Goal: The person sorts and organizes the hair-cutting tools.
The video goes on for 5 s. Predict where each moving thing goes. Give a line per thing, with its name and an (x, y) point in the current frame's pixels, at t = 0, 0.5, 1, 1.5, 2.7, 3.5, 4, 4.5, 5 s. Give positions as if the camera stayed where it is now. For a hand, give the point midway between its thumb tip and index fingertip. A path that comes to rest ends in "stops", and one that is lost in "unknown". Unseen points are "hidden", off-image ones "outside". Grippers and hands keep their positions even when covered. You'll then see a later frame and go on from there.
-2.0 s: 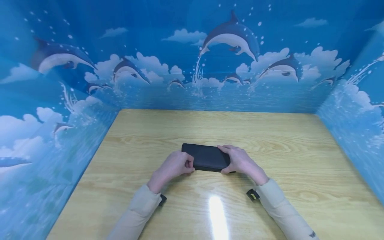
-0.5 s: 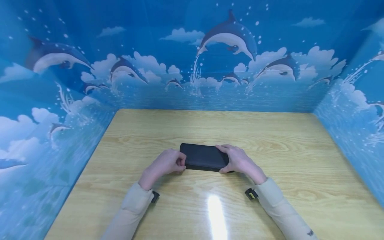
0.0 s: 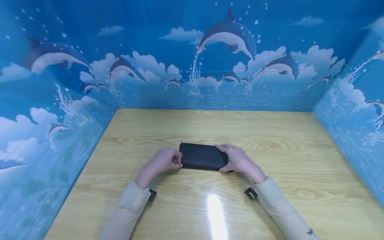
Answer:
left hand: (180, 167) (176, 165) (175, 164) (176, 164) (177, 162) (176, 161) (175, 159) stops

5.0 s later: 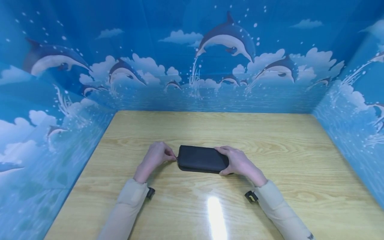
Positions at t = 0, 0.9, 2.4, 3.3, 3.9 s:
left hand: (175, 159) (175, 157) (176, 151) (175, 150) (179, 151)

